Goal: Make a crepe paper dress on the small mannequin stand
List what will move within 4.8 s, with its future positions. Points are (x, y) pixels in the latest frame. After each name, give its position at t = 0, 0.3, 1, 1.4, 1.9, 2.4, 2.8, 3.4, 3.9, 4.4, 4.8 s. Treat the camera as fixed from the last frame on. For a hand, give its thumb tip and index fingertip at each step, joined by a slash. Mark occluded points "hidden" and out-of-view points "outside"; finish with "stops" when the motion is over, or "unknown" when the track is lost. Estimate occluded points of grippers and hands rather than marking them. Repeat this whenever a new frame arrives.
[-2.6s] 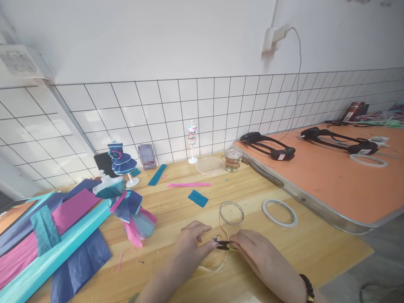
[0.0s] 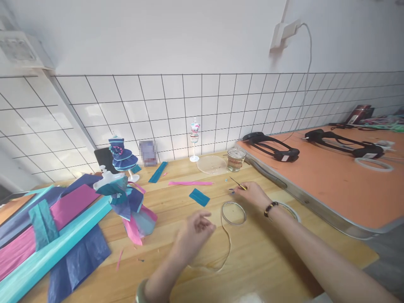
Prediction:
yellow and black thread snips: (240, 185) (239, 182) (247, 207) (229, 228) (232, 220) (231, 235) (227, 239) (230, 232) (234, 220) (235, 241) (231, 240)
left hand: (215, 226)/(211, 216) (231, 263)/(226, 256) (207, 242)/(208, 247) (215, 256)/(214, 251) (223, 247)/(222, 253) (221, 242)/(220, 243) (222, 244)/(223, 245) (221, 244)/(219, 237) (222, 247)/(219, 238) (223, 246)/(220, 231) (224, 250)/(222, 234)
right hand: (233, 191)/(235, 195) (237, 185)/(239, 186) (239, 208)/(239, 212) (225, 231)/(225, 236) (221, 227)/(229, 231) (224, 237)/(225, 238) (226, 242)/(222, 239) (223, 235)/(224, 235) (226, 224)/(225, 228) (232, 239)/(242, 254) (228, 236)/(241, 252)

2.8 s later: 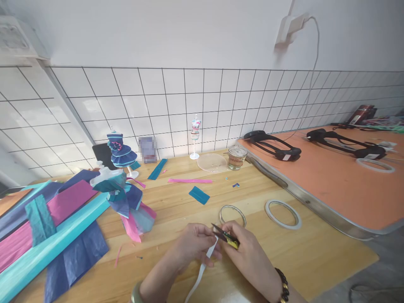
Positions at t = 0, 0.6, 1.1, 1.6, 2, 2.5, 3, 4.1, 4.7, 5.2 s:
yellow and black thread snips: (227, 237) (230, 231) (234, 219) (235, 240) (231, 238) (231, 239) (235, 232) (242, 207) stops
thin tape roll with loose backing strip: (233, 217) (232, 219) (232, 219) (233, 218) (232, 218) (232, 219) (230, 220) (249, 207) stops
left hand: (222, 242)/(222, 244) (220, 242)/(219, 235) (222, 245)/(219, 236) (223, 245)/(220, 229) (223, 249)/(222, 232) (222, 251)/(221, 230) (216, 244)/(207, 212) (177, 238)/(183, 223) (116, 215)/(122, 219) unknown
right hand: (226, 241)/(222, 238) (223, 233)/(223, 233) (226, 222)/(225, 226) (232, 238)/(242, 253) (228, 235)/(240, 251) (227, 237)/(241, 252) (238, 236)/(232, 233) (183, 216)/(183, 225) (154, 220)/(159, 228) (120, 201)/(121, 205)

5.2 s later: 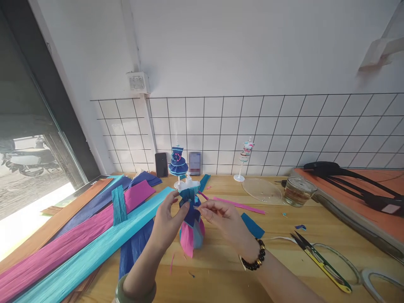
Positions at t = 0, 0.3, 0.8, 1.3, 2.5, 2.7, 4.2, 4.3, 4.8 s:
right hand: (200, 209)/(197, 212) (196, 203)/(193, 207) (193, 202)/(193, 204) (195, 200)/(195, 202) (203, 198)/(197, 202) (199, 202)/(196, 206) (198, 204)/(194, 208) (198, 205)/(194, 209) (195, 206)/(191, 209)

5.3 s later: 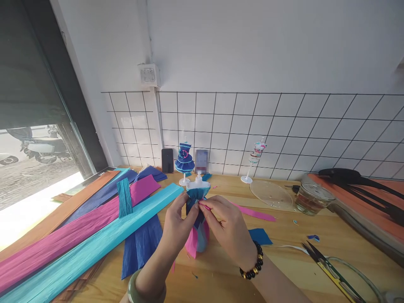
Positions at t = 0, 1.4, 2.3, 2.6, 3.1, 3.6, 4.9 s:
left hand: (198, 204)/(201, 197) (195, 200)/(201, 195) (199, 208)/(206, 201) (201, 208)/(207, 198) (200, 208)/(200, 190) (200, 209)/(198, 191) (199, 204)/(196, 189)
right hand: (205, 207)/(197, 206) (202, 216)/(193, 209) (206, 205)/(203, 202) (206, 204)/(203, 202) (207, 205)/(202, 202) (206, 203)/(201, 200) (208, 201)/(199, 197)

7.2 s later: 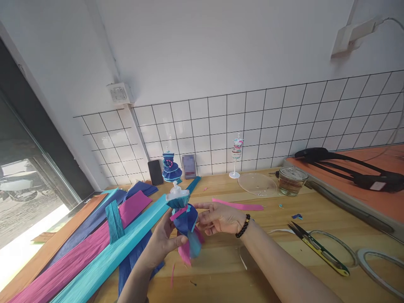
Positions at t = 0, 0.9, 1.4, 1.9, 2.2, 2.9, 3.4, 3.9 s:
small mannequin in pink, teal and blue paper dress: (184, 221) (184, 220) (184, 220) (184, 220) (186, 221) (184, 224) (208, 187) (215, 174)
left hand: (188, 234)/(185, 209) (189, 218)/(184, 205) (190, 218)/(185, 207) (192, 225)/(186, 207) (193, 238)/(188, 212) (156, 213)/(167, 203) (165, 214)/(171, 210) (179, 220)/(180, 216)
right hand: (201, 223)/(192, 208) (198, 212)/(190, 212) (195, 215)/(190, 213) unknown

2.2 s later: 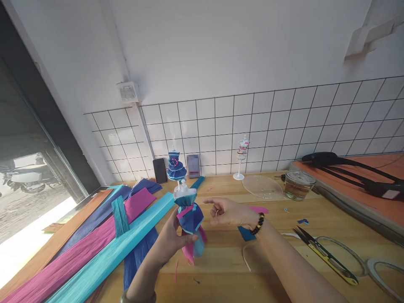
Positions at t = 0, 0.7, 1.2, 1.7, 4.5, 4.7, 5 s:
small mannequin in pink, teal and blue paper dress: (189, 220) (189, 222) (213, 187) (220, 174) (221, 164) stops
left hand: (198, 236)/(193, 210) (162, 209)/(172, 201) (170, 212)/(176, 208) (183, 218)/(184, 214) (188, 223)/(188, 220) stops
right hand: (209, 225)/(202, 203) (175, 181)/(187, 191) (213, 152)/(211, 154) (222, 145)/(222, 149) unknown

